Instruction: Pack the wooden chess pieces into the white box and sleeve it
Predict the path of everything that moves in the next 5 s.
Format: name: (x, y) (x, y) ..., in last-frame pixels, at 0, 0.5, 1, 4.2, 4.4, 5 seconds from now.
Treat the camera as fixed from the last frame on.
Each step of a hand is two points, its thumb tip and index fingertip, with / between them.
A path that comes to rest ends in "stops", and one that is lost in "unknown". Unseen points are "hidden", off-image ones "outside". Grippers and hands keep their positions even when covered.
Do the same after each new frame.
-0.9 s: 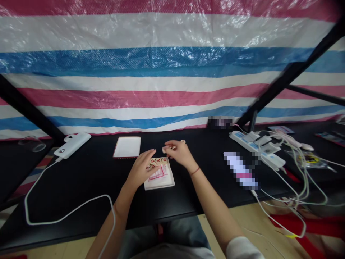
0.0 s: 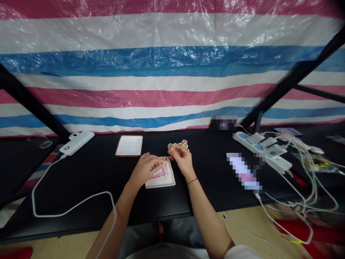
round wooden chess piece, red character: (172, 151) (169, 164) (164, 165) (160, 165) stops
round wooden chess piece, red character: (184, 142) (184, 142) (184, 142) (184, 139) (181, 139) (162, 157)
round wooden chess piece: hidden hidden hidden hidden (181, 142) (160, 161)
right hand: (170, 149)/(171, 148) (169, 166)/(166, 163) (163, 171)/(161, 171) (183, 140)/(184, 138) (179, 137)/(179, 137) (159, 156)/(160, 156)

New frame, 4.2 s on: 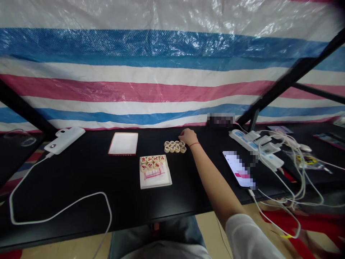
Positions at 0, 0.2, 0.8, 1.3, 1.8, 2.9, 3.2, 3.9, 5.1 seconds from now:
round wooden chess piece, red character: (181, 137) (178, 137) (158, 157) (175, 148) (174, 151) (163, 165) stops
round wooden chess piece: hidden (178, 140) (156, 161) (150, 160) hidden hidden hidden hidden hidden
round wooden chess piece, black character: (167, 143) (167, 143) (167, 143) (167, 143) (167, 143) (167, 143) (167, 143) (165, 144) (156, 175)
right hand: (181, 137)/(181, 136) (177, 135)/(177, 135) (156, 155)/(156, 155) (178, 144)/(177, 145) (176, 152)/(176, 149) (166, 168)/(164, 169) (165, 167)/(164, 167) (165, 144)/(165, 142) (157, 178)/(152, 171)

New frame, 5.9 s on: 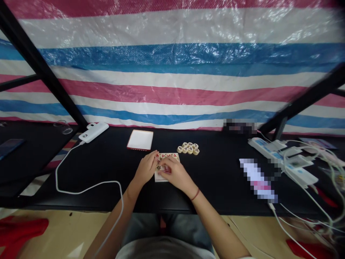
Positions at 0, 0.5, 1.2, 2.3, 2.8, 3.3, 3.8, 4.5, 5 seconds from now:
round wooden chess piece, black character: (185, 145) (183, 144) (164, 158) (171, 165) (171, 167) (168, 169) (164, 169) stops
round wooden chess piece: hidden hidden (161, 160) (164, 168) (163, 170) hidden hidden hidden hidden
left hand: (156, 158)/(159, 153) (158, 159)/(159, 153) (161, 165)/(163, 158) (162, 170)/(165, 167) (164, 170)/(165, 169) (164, 170)/(163, 171) (160, 170)/(162, 168) (157, 171)/(161, 168) (161, 168)/(162, 163)
right hand: (162, 169)/(161, 167) (182, 145)/(182, 144) (162, 161)/(163, 157) (172, 168)/(171, 167) (172, 170)/(170, 169) (169, 171)/(167, 171) (166, 172)/(165, 170) (164, 172)/(165, 171) (187, 142)/(189, 143)

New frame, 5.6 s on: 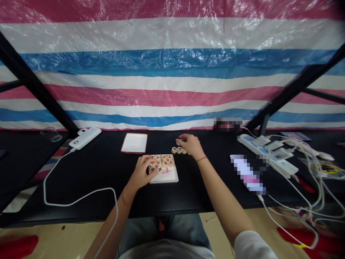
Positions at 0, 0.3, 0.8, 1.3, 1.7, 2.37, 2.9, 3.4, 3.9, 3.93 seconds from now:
round wooden chess piece, black character: (179, 141) (163, 162) (169, 164) (185, 161) (186, 163) (168, 171) (166, 169) stops
round wooden chess piece: (179, 144) (161, 164) (162, 165) (157, 168) (167, 172) hidden hidden hidden hidden hidden
left hand: (156, 169)/(156, 162) (158, 168)/(160, 158) (162, 167)/(166, 160) (156, 164)/(156, 164) (168, 173)/(168, 175) (163, 173)/(165, 160) stops
right hand: (177, 141)/(178, 139) (161, 165)/(160, 161) (168, 165)/(168, 163) (186, 159)/(185, 159) (186, 162)/(185, 162) (168, 174)/(167, 173) (169, 173)/(166, 170) (166, 172)/(166, 171) (174, 158)/(173, 155) (178, 153)/(178, 151)

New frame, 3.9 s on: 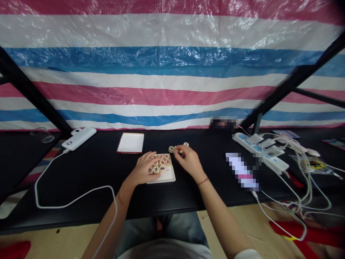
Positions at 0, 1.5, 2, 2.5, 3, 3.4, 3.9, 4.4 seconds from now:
round wooden chess piece, black character: (186, 145) (183, 164) (173, 169) (169, 168) stops
round wooden chess piece, black character: (171, 149) (171, 149) (171, 149) (171, 149) (171, 149) (171, 149) (163, 159) (161, 165)
round wooden chess piece: hidden hidden hidden hidden hidden hidden (160, 161) (149, 175)
left hand: (158, 174)/(161, 160) (169, 170)/(170, 171) (165, 172)/(168, 164) (161, 173)/(163, 158) (161, 172)/(162, 158) (161, 173)/(162, 158) (159, 166)/(160, 155) (151, 176)/(153, 173)
right hand: (175, 152)/(174, 150) (184, 155)/(181, 160) (174, 172)/(171, 167) (171, 172)/(168, 171) (169, 171)/(168, 168) (175, 154)/(167, 147) (162, 161)/(162, 155) (158, 167)/(157, 162)

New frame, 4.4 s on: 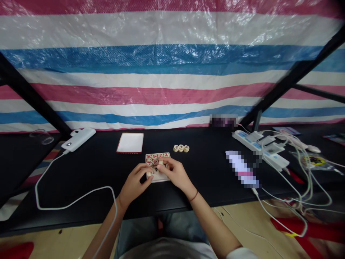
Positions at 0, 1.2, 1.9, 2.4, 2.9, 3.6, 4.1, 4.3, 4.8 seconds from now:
round wooden chess piece, black character: (161, 164) (153, 177) (150, 177) (150, 177) (150, 177) (150, 177) (150, 177) (150, 177) hidden
round wooden chess piece, black character: (176, 147) (176, 147) (176, 147) (176, 147) (175, 148) (162, 170) (172, 163) (177, 163) (160, 176)
round wooden chess piece: hidden hidden hidden hidden hidden (158, 171) (148, 172) (156, 173) (155, 177)
left hand: (150, 175)/(153, 172) (148, 181)/(151, 168) (150, 180)/(151, 167) (154, 182)/(155, 173) (156, 181)/(155, 177) (156, 174)/(159, 166) (149, 169)/(149, 164) (156, 174)/(156, 171) (157, 179)/(157, 175)
right hand: (157, 167)/(157, 162) (149, 182)/(153, 179) (153, 179)/(153, 178) (168, 160)/(165, 161) (176, 151)/(173, 146) (156, 175)/(158, 169) (171, 164)/(173, 161) (175, 163)/(177, 161) (159, 175)/(162, 172)

